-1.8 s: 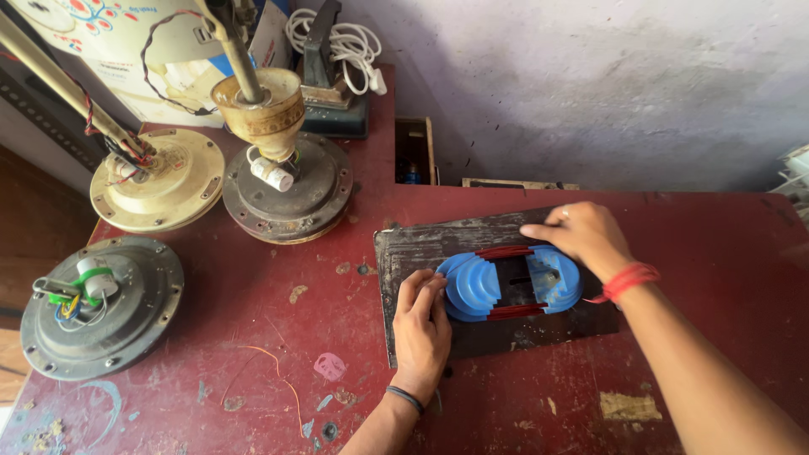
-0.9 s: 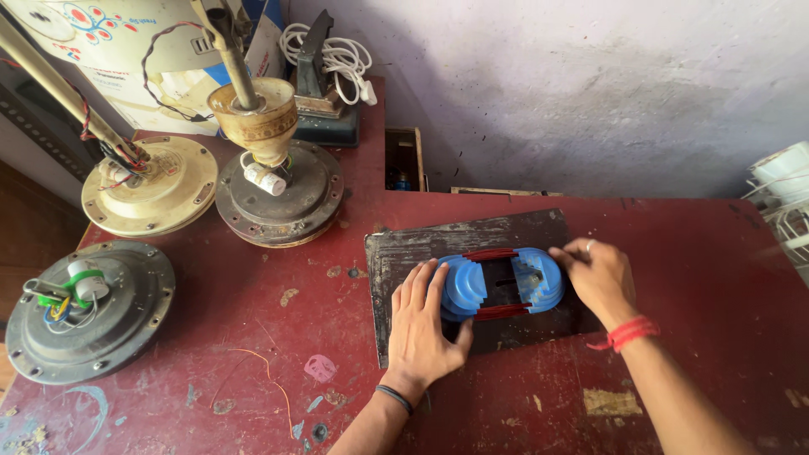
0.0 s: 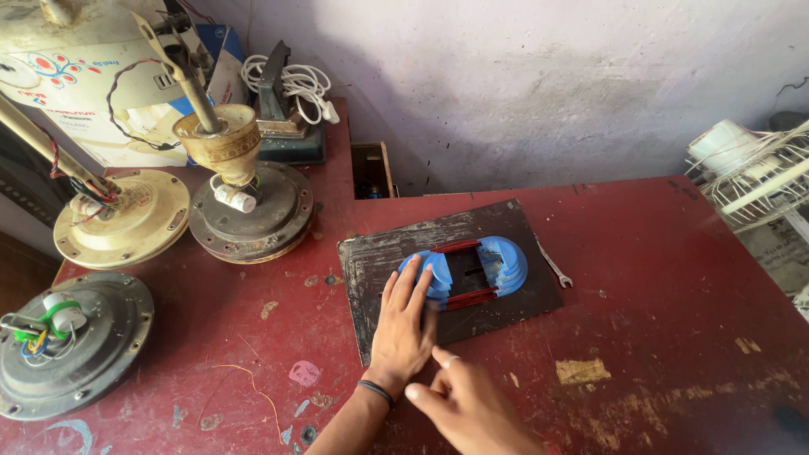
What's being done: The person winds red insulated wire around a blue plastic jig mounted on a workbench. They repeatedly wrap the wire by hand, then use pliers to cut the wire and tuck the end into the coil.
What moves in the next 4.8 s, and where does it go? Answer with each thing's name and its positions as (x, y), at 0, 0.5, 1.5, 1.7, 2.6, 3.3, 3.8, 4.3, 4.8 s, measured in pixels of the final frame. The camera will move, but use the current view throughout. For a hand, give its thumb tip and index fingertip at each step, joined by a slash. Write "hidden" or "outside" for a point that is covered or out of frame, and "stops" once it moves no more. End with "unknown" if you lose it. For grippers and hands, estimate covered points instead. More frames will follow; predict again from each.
red winding wire: (470, 298) (469, 298) (460, 242) (462, 245) (472, 295) (471, 297) (470, 298) (475, 290) (460, 241)
left hand: (432, 304)/(429, 262) (447, 317)/(425, 265) (403, 282)/(404, 269) (405, 283)/(406, 268) (467, 334)/(427, 256) (472, 327)/(425, 261) (467, 324)/(426, 263) (426, 308)/(430, 268) (409, 287)/(406, 270)
right hand: (419, 391)/(438, 355) (408, 405)/(425, 373) (447, 209)/(472, 204) (467, 223)/(493, 220) (452, 360)/(457, 359) (427, 393)/(443, 370) (420, 417)/(441, 382) (549, 285)/(532, 298) (475, 188)/(487, 185)

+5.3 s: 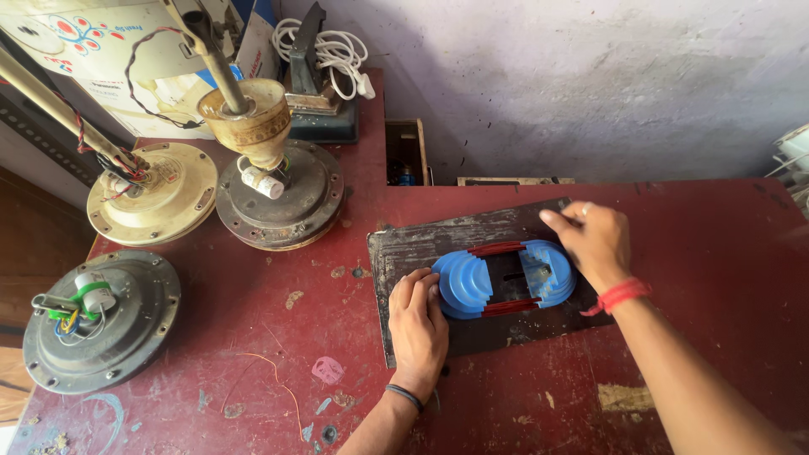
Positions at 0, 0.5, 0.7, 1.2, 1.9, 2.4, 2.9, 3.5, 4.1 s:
red winding wire: (498, 249) (511, 315) (509, 315) (506, 315) (547, 209) (505, 177) (510, 256) (508, 316) (511, 325)
left hand: (432, 289)/(434, 278) (475, 329)/(458, 266) (478, 334)/(455, 265) (476, 322)/(460, 271) (459, 317)/(458, 271) (438, 299)/(449, 270) (475, 324)/(451, 268) (482, 340)/(465, 267) (468, 322)/(467, 275)
right hand: (545, 217)/(561, 219) (578, 303)/(576, 299) (530, 349)/(535, 331) (434, 422)/(435, 397) (588, 164)/(589, 159) (533, 140)/(539, 134) (593, 248)/(597, 250) (523, 356)/(530, 334) (561, 365)/(527, 362)

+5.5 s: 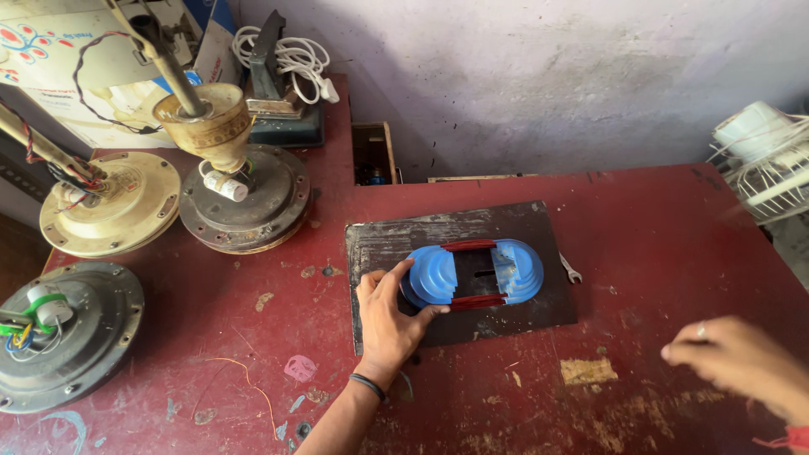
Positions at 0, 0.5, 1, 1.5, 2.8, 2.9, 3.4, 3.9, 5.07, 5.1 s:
red winding wire: (478, 301) (475, 300) (468, 243) (468, 243) (471, 245) (471, 245) (470, 246) (476, 300) (478, 232) (467, 233)
left hand: (445, 312)/(409, 257) (445, 307)/(407, 266) (441, 310)/(408, 271) (442, 307)/(412, 269) (442, 308)/(413, 272) (443, 308)/(414, 272) (443, 308)/(414, 274) (445, 309)/(413, 258) (409, 303)/(409, 269) (412, 303)/(409, 267)
right hand: (671, 352)/(681, 358) (599, 275)/(594, 247) (518, 238)/(508, 235) (515, 236)/(503, 234) (551, 250)/(555, 249) (553, 256)/(556, 255) (549, 232)/(553, 233) (523, 343)/(519, 334) (551, 156)/(535, 167) (545, 159)/(529, 170)

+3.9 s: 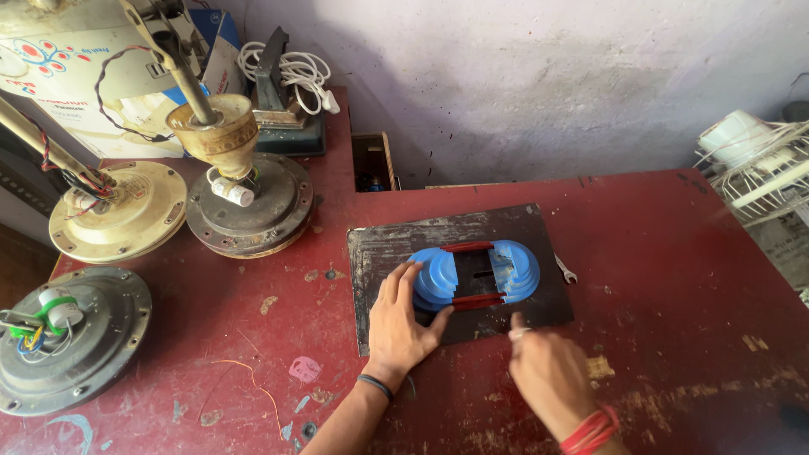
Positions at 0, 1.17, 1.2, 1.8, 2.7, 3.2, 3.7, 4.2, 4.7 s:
red winding wire: (478, 301) (482, 231) (471, 231) (482, 305) (480, 301) (475, 298) stops
left hand: (449, 309)/(417, 260) (414, 304)/(414, 270) (417, 303)/(413, 269) (446, 315)/(416, 261) (448, 309)/(420, 262) (445, 307)/(417, 264) (446, 309)/(416, 266) (447, 309)/(420, 258) (433, 311)/(422, 262)
right hand: (525, 343)/(520, 334) (548, 158)/(533, 169) (542, 162)/(527, 172) (716, 309)/(727, 330) (665, 371)/(650, 293) (530, 283)/(542, 266) (549, 244)/(544, 244) (517, 324)/(518, 334) (428, 350)/(445, 356)

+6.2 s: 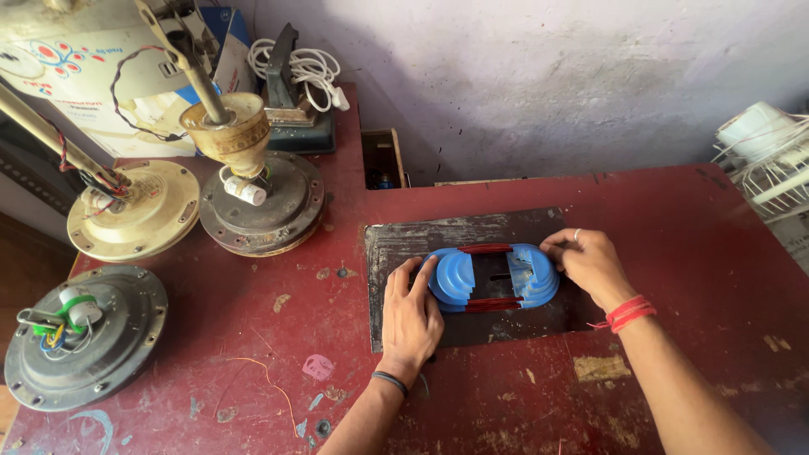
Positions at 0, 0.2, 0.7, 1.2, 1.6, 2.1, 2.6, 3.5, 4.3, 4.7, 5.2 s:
red winding wire: (488, 249) (489, 250) (493, 305) (490, 307) (492, 308) (535, 226) (491, 250) (492, 243) (496, 305) stops
left hand: (426, 294)/(433, 254) (462, 315)/(437, 251) (471, 314)/(439, 251) (468, 319)/(436, 252) (461, 311)/(440, 255) (434, 300)/(440, 261) (424, 282)/(427, 264) (424, 264)/(413, 284) (471, 311)/(445, 246) (472, 313)/(448, 247) (471, 307)/(453, 253)
right hand: (544, 248)/(541, 246) (551, 252)/(549, 252) (560, 298)/(559, 293) (477, 344)/(476, 342) (430, 359)/(436, 343) (619, 200)/(600, 200) (555, 160)/(564, 156) (568, 208)/(579, 209) (596, 274)/(598, 281) (515, 335)/(527, 311) (409, 385)/(419, 362)

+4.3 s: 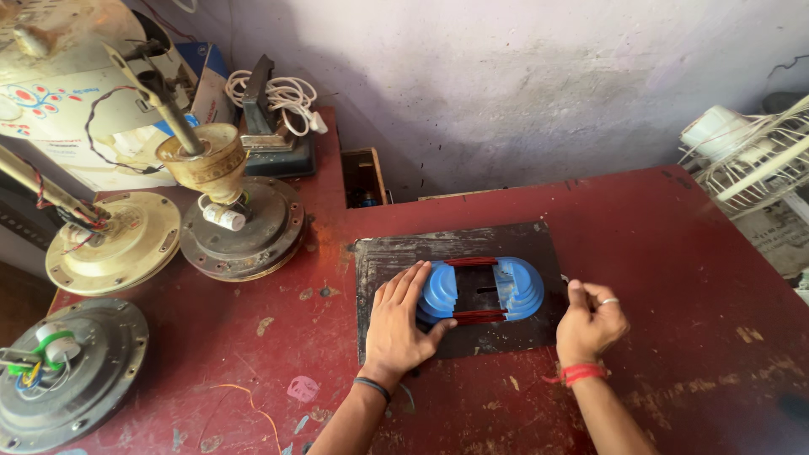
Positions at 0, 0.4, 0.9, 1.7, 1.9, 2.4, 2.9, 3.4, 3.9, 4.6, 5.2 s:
red winding wire: (479, 316) (479, 315) (479, 319) (474, 260) (476, 259) (473, 258) (481, 312) (476, 312) (476, 313) (454, 249) (477, 260)
left hand: (452, 324)/(424, 261) (453, 325)/(426, 262) (451, 320)/(431, 267) (410, 297)/(413, 267) (411, 290)/(411, 267) (411, 290)/(413, 265) (456, 316)/(422, 260) (455, 319)/(419, 257) (448, 317)/(422, 265) (414, 302)/(414, 272) (418, 301)/(417, 264)
right hand: (575, 280)/(577, 287) (499, 345)/(510, 321) (393, 402)/(404, 378) (499, 197)/(506, 191) (506, 202)/(517, 199) (516, 225)/(523, 225) (544, 277)/(539, 273) (497, 338)/(504, 322) (436, 368)/(430, 358) (473, 225)/(474, 220) (488, 236)/(501, 233)

